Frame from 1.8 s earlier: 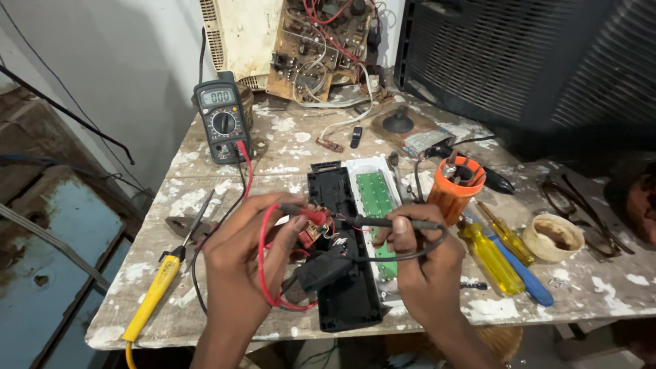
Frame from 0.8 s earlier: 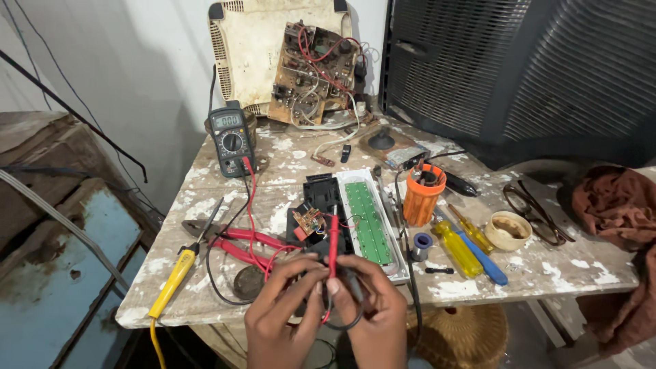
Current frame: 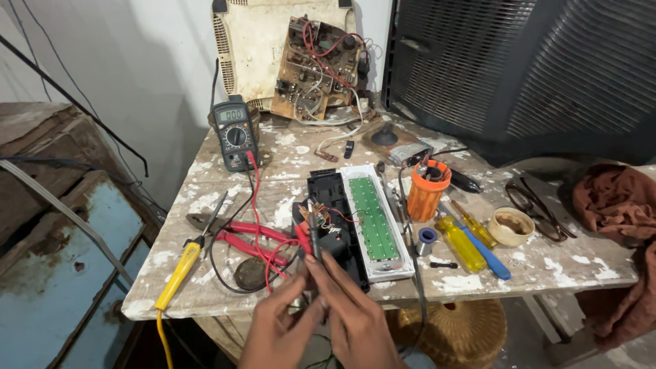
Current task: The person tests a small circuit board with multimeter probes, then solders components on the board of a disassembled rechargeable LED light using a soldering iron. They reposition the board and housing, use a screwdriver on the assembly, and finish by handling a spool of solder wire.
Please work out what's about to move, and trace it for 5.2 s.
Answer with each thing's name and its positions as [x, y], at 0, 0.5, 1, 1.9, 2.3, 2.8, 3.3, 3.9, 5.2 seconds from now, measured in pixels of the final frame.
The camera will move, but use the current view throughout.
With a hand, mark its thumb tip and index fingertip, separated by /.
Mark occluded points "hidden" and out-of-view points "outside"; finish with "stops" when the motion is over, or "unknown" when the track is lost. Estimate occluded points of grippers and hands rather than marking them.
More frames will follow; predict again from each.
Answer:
red multimeter probe: [304, 241] [290, 235] [273, 209] [274, 148] [285, 164] stops
black multimeter probe: [316, 244] [302, 232] [288, 193] [280, 153] [294, 167] stops
left hand: [322, 299]/[318, 264] [302, 281]/[303, 267] [277, 255]/[283, 251] [274, 161]/[271, 162] [261, 159]/[258, 161] [242, 133]/[233, 131] [245, 134]/[234, 131] [249, 131]/[234, 132] [251, 129]/[238, 129]
right hand: [337, 302]/[313, 259] [307, 294]/[296, 261] [290, 272]/[274, 231] [310, 179]/[307, 161] [310, 181]/[305, 169] [305, 195]/[301, 184] [313, 204]/[309, 191] [298, 201]/[297, 189] [295, 202]/[292, 180]

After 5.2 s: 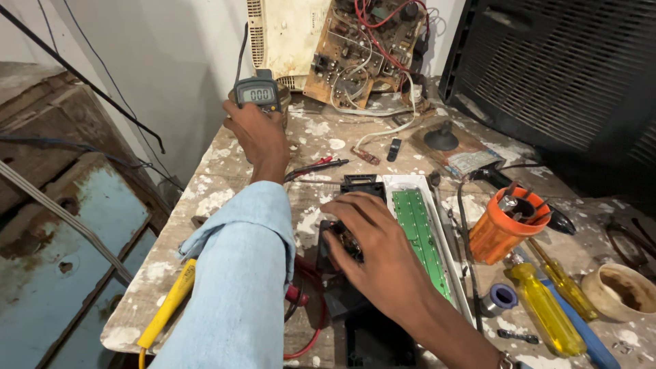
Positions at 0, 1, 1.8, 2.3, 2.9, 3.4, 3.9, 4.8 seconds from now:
left hand: [276, 116]/[259, 115] [265, 128]/[254, 127] [269, 121]/[262, 116] [279, 118]/[278, 112] [274, 114]/[261, 116] [271, 116]/[256, 117] [269, 113]/[258, 112] [266, 108]/[257, 104]
right hand: [330, 238]/[328, 207] [340, 255]/[340, 225] [349, 255]/[347, 222] [350, 215]/[348, 188] [276, 111]/[283, 70] [269, 113]/[270, 75] [270, 111]/[274, 76] [271, 70]/[263, 71]

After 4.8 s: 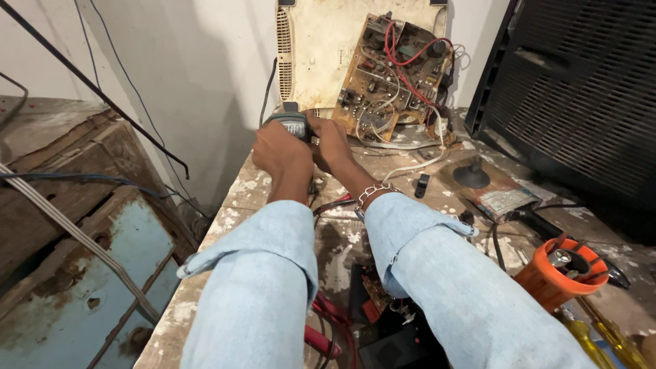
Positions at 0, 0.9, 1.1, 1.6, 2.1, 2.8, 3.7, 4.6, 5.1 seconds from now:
digital multimeter: [291, 148] [287, 147] [288, 148] [289, 154] [289, 163] stops
small circuit board: [378, 294] [378, 294] [378, 294] [378, 294] [378, 294] [383, 291] [384, 273] [400, 263] [403, 260]
left hand: [295, 142]/[287, 139] [278, 130]/[295, 140] [279, 135]/[292, 146] [292, 159]/[282, 154] [352, 202]/[344, 187] [377, 323]/[370, 282] [378, 275]/[369, 258] [397, 300]/[399, 269] [401, 312]/[405, 242]
right hand: [303, 108]/[294, 108] [303, 103]/[287, 110] [306, 105]/[292, 111] [313, 150]/[316, 104] [377, 201]/[367, 158] [440, 323]/[427, 297] [402, 308]/[381, 257] [420, 274]/[409, 248] [423, 270]/[416, 247]

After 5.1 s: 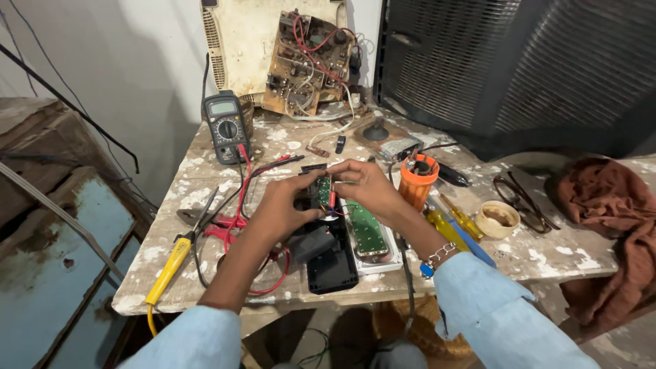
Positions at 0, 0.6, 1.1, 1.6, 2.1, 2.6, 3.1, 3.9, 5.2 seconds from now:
small circuit board: [324, 191] [316, 183] [307, 173] [309, 170] [314, 169] [318, 168] [316, 168] [312, 174] [313, 179]
left hand: [320, 218]/[317, 171] [324, 200]/[314, 164] [320, 179]/[299, 170] [317, 177]/[296, 155] [304, 190]/[302, 145] [305, 185]/[301, 146] [306, 195]/[302, 155] [310, 193]/[306, 161] [304, 196]/[309, 168]
right hand: [333, 189]/[328, 175] [337, 185]/[330, 176] [341, 185]/[338, 174] [342, 176]/[338, 163] [343, 170]/[338, 152] [330, 181]/[329, 150] [322, 176]/[324, 150] [342, 171]/[335, 156] [341, 187]/[331, 172]

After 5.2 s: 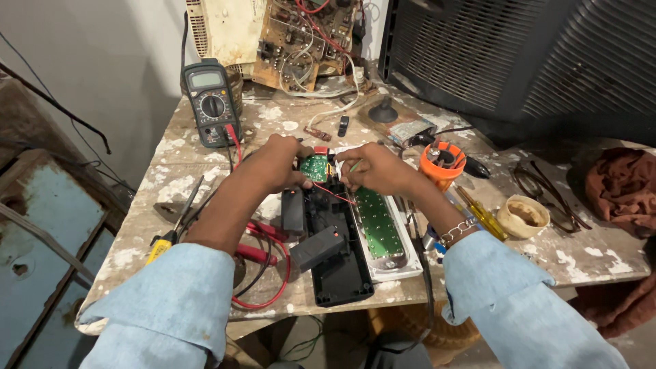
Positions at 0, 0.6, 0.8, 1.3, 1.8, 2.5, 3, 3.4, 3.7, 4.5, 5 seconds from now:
left hand: [305, 189]/[311, 156] [305, 190]/[310, 160] [305, 191]/[309, 160] [304, 192]/[309, 160] [303, 191]/[310, 159] [304, 192]/[311, 158] [319, 187]/[315, 154] [329, 181]/[332, 164] stops
right hand: [348, 178]/[336, 160] [347, 181]/[335, 162] [345, 182]/[335, 163] [335, 176]/[335, 167] [333, 173]/[334, 168] [331, 171]/[333, 166] [332, 170]/[332, 166] [333, 168]/[332, 167] [337, 173]/[335, 169] [343, 167]/[341, 165] [346, 166]/[343, 163]

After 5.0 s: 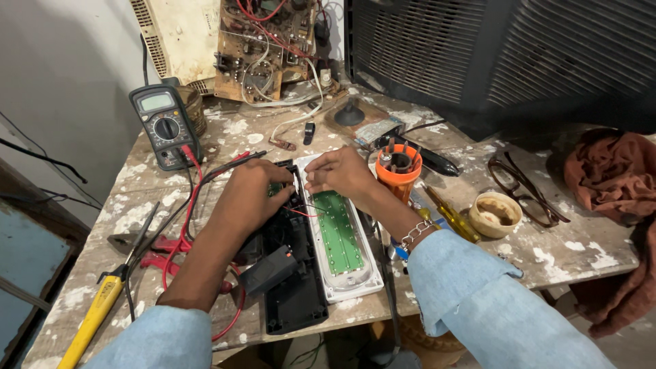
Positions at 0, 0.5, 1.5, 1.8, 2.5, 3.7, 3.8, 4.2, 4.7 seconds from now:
small circuit board: [277, 188] [275, 188] [281, 189] [286, 182] [288, 179] [283, 184] [284, 184] [282, 189] [273, 185]
left hand: [288, 193]/[290, 180] [291, 190]/[293, 178] [293, 194]/[295, 186] [292, 200]/[297, 191] [290, 210]/[297, 200] [287, 207]/[289, 194] [288, 207]/[289, 195] [282, 207]/[279, 181] [272, 223]/[255, 194]
right hand: [311, 175]/[308, 173] [311, 178]/[306, 175] [304, 184]/[302, 179] [304, 186]/[303, 181] [308, 187]/[304, 180] [304, 187]/[307, 183] [304, 186]/[307, 183] [303, 187]/[306, 182] [275, 190]/[285, 163]

